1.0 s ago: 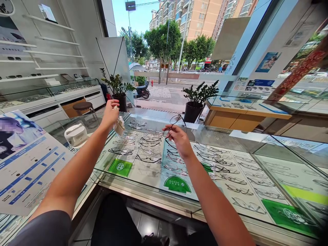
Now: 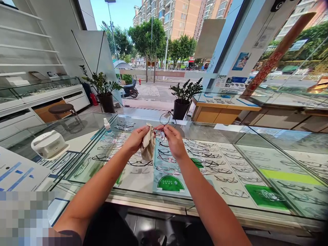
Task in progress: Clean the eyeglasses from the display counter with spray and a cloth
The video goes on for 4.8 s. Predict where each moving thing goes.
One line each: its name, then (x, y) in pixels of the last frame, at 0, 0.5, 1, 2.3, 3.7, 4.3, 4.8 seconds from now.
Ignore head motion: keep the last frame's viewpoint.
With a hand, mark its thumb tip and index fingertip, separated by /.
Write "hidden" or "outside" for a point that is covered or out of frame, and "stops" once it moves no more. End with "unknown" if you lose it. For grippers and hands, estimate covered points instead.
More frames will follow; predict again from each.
beige cleaning cloth: (148, 143) (150, 145) (149, 147) (151, 148) (154, 149) (152, 147) (152, 146)
left hand: (151, 127)/(153, 131) (153, 130)/(157, 135) (154, 132)/(157, 138) (158, 135)/(159, 141) (160, 139)/(159, 137) (159, 138)/(161, 139) (154, 130)/(155, 139)
right hand: (163, 127)/(157, 131) (161, 127)/(156, 132) (160, 128)/(156, 133) stops

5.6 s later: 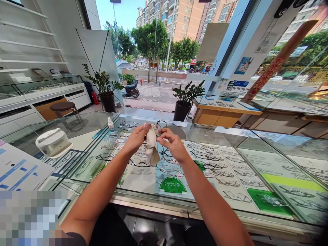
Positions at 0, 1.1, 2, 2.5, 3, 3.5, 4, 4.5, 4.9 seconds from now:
beige cleaning cloth: hidden (152, 144) (146, 139) (146, 140) (149, 142) (149, 143) (149, 143) (149, 145) (150, 142)
round thin-rimmed eyeglasses: (159, 128) (156, 134) (149, 128) (150, 128) (152, 131) (153, 130) (153, 137) (154, 137) (155, 130)

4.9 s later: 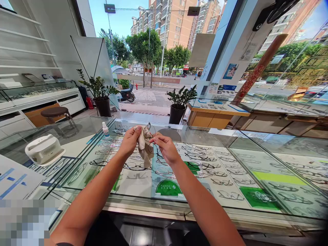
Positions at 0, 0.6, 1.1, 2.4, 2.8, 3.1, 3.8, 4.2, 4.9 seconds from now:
beige cleaning cloth: (145, 145) (141, 168) stops
round thin-rimmed eyeglasses: (149, 133) (168, 132) (164, 132) (164, 95) stops
left hand: (141, 126)/(145, 133) (155, 140)/(156, 140) (144, 131)/(146, 129) (157, 101)/(140, 83) (158, 102)/(144, 88) (159, 103)/(146, 88) (161, 101)/(147, 86) stops
right hand: (153, 137)/(150, 141) (172, 127)/(169, 129) (168, 130)/(167, 134) (176, 111)/(186, 85) (177, 106)/(184, 90) (178, 105)/(186, 92) (178, 104)/(187, 88) (178, 103)/(185, 89) (177, 102)/(183, 89)

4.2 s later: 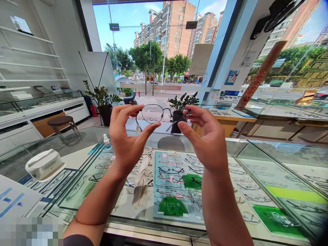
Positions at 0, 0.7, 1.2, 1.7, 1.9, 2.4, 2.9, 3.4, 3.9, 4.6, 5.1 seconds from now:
round thin-rimmed eyeglasses: (166, 114) (166, 114) (166, 115) (164, 108) (164, 108) (161, 109) (161, 110) (160, 109) (162, 113) stops
left hand: (160, 122)/(145, 107) (162, 122)/(145, 108) (161, 122)/(146, 108) (155, 117)/(145, 101) (156, 117)/(145, 101) (155, 115)/(140, 100) (156, 117)/(136, 102) (155, 119)/(139, 101) (158, 123)/(140, 103) (157, 118)/(140, 104) (158, 120)/(142, 106)
right hand: (178, 122)/(185, 107) (177, 121)/(183, 107) (177, 121)/(181, 109) (176, 120)/(186, 104) (177, 120)/(188, 102) (174, 120)/(186, 102) (172, 119)/(180, 104) (179, 117)/(183, 105) (192, 113)/(186, 109) stops

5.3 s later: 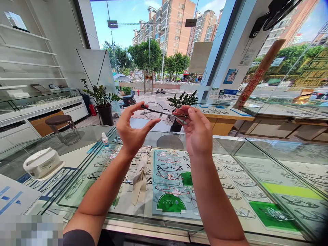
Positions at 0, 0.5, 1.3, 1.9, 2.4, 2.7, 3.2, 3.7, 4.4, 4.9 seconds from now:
round thin-rimmed eyeglasses: (165, 113) (166, 126) (163, 115) (140, 132) (125, 144) stops
left hand: (159, 120)/(144, 102) (163, 133)/(160, 108) (164, 122)/(163, 123) (138, 130)/(138, 132) (121, 142)/(122, 141) (120, 143)/(121, 143) (117, 144)/(118, 146) (116, 146)/(117, 147) (121, 143)/(120, 143) (124, 138)/(124, 139)
right hand: (189, 109)/(181, 107) (168, 126)/(167, 129) (165, 122)/(159, 118) (175, 126)/(169, 121) (175, 131)/(170, 130) (174, 132)/(170, 133) (174, 132)/(170, 132) (174, 132)/(170, 132) (176, 134)/(172, 134) (178, 147)/(183, 143)

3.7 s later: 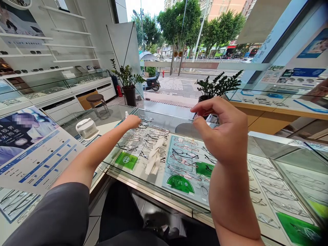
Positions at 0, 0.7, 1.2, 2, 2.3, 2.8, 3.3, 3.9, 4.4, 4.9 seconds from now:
left hand: (137, 125)/(138, 125) (142, 123)/(141, 123) (144, 119)/(144, 120) (175, 130)/(171, 131) (174, 133)/(172, 133) (175, 134)/(173, 134) (176, 136)/(174, 136) (174, 133)/(173, 135) (175, 134)/(173, 134) (176, 136)/(175, 136)
right hand: (198, 116)/(192, 115) (199, 118)/(195, 117) (199, 130)/(207, 127) (179, 134)/(186, 134) (178, 135)/(185, 136) (177, 136)/(184, 135) (175, 137)/(183, 136) (199, 131)/(198, 132) (178, 133)/(186, 125) (180, 133)/(189, 123)

